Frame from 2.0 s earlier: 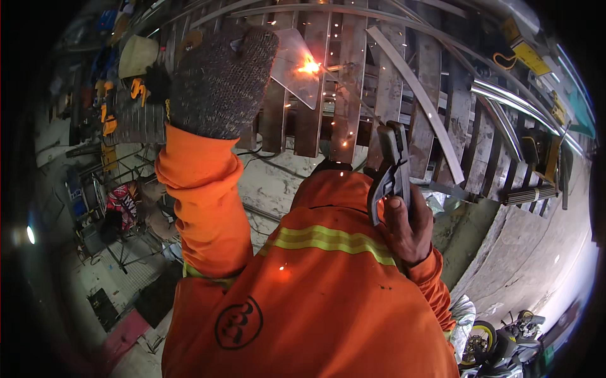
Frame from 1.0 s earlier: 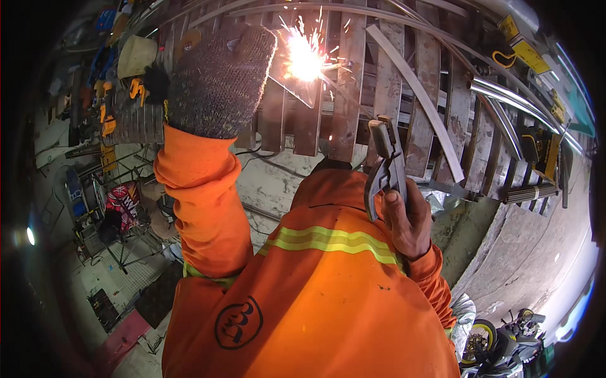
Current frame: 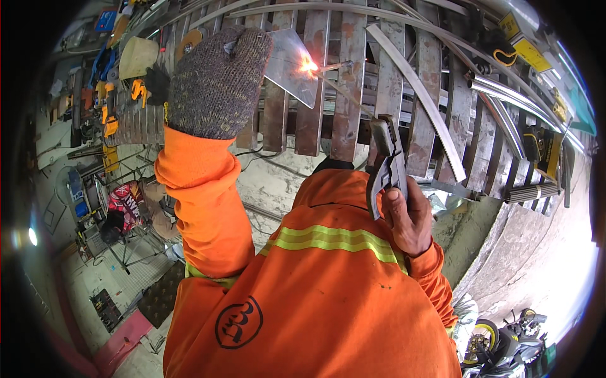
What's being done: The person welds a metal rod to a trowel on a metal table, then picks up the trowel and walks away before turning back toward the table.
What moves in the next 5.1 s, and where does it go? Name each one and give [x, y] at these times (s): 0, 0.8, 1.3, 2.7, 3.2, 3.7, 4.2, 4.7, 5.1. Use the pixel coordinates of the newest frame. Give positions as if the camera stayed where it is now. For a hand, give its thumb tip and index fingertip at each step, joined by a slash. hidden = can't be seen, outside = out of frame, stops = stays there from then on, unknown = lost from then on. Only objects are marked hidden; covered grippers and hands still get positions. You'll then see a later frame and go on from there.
steel trowel blade with rod: [292, 67] [292, 67] [292, 67] [304, 140] [321, 147] [349, 132] [325, 124] [316, 121] [318, 121]
welding electrode holder with electrode: [390, 165] [394, 165] [390, 163] [430, 184] [434, 193] [415, 196] [409, 196] [388, 187] [381, 184]
left hand: [254, 57]/[258, 41] [255, 48]/[252, 40] [258, 49]/[256, 41] [295, 177]/[289, 171] [325, 181]/[314, 173] [348, 154]/[327, 133] [331, 158]/[321, 142] [323, 157]/[314, 143] [321, 159]/[315, 145]
right hand: [392, 191]/[386, 180] [395, 192]/[390, 183] [393, 186]/[387, 185] [428, 208]/[419, 202] [431, 216]/[423, 216] [414, 220]/[409, 211] [404, 219]/[404, 209] [387, 211]/[390, 197] [378, 209]/[382, 197]

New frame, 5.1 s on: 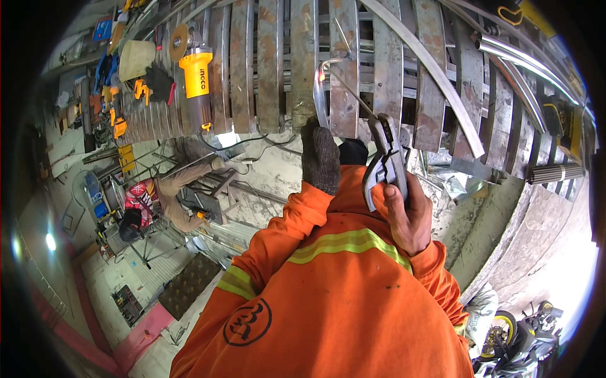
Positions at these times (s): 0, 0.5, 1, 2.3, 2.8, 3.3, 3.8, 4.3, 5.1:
left hand: [326, 140]/[320, 125] [325, 141]/[323, 138] [327, 142]/[326, 139] [338, 147]/[328, 130] [336, 147]/[318, 131] [336, 149]/[323, 134] [328, 147]/[311, 129] [333, 148]/[318, 127] [324, 136]/[322, 134]
right hand: [386, 190]/[391, 177] [382, 192]/[389, 176] [381, 190]/[389, 174] [382, 186]/[389, 172] [380, 186]/[386, 171] [384, 186]/[389, 173] [380, 187]/[387, 173] [380, 185]/[385, 170] [392, 178]/[383, 176]

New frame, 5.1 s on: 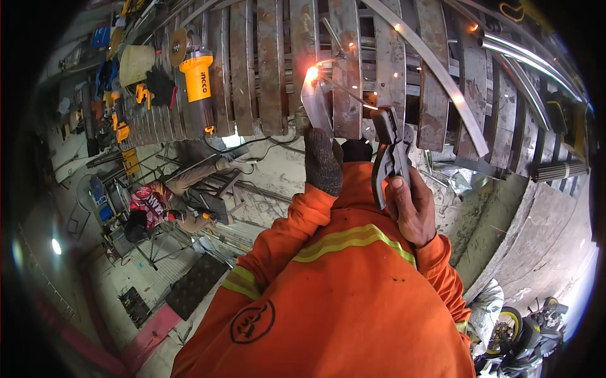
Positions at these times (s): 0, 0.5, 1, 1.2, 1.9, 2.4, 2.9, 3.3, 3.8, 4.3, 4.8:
left hand: [328, 136]/[325, 134] [332, 141]/[322, 133] [337, 138]/[337, 122] [336, 144]/[323, 127] [331, 144]/[317, 128] [335, 139]/[321, 124] [337, 144]/[322, 127] [336, 146]/[323, 131] [352, 145]/[331, 119] [353, 146]/[336, 121] [336, 146]/[312, 128]

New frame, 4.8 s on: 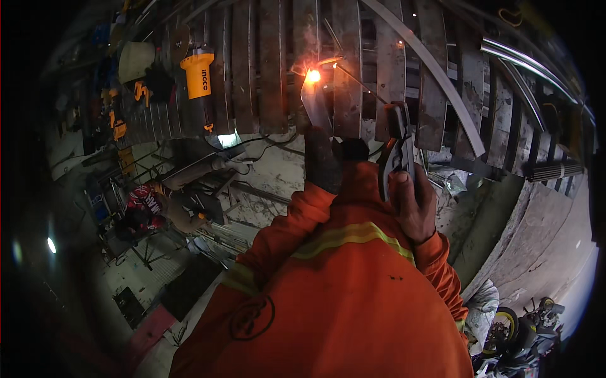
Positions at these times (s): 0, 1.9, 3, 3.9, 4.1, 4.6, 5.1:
steel trowel blade with rod: [315, 102] [301, 71] [294, 70] [286, 70] [294, 64] [316, 78] hidden
welding electrode holder with electrode: [399, 151] [503, 170] [522, 219] [487, 257] [474, 273] [439, 293] [439, 228]
left hand: [336, 145]/[313, 127] [290, 83]/[256, 74] [271, 83]/[256, 79] [280, 84]/[257, 68] [287, 84]/[273, 64] [302, 135]/[289, 112] [332, 232]/[329, 229]
right hand: [406, 172]/[395, 175] [492, 187]/[489, 188] [508, 223]/[515, 217] [485, 250]/[485, 246] [473, 267]/[474, 263] [437, 290]/[444, 283] [438, 231]/[445, 226]

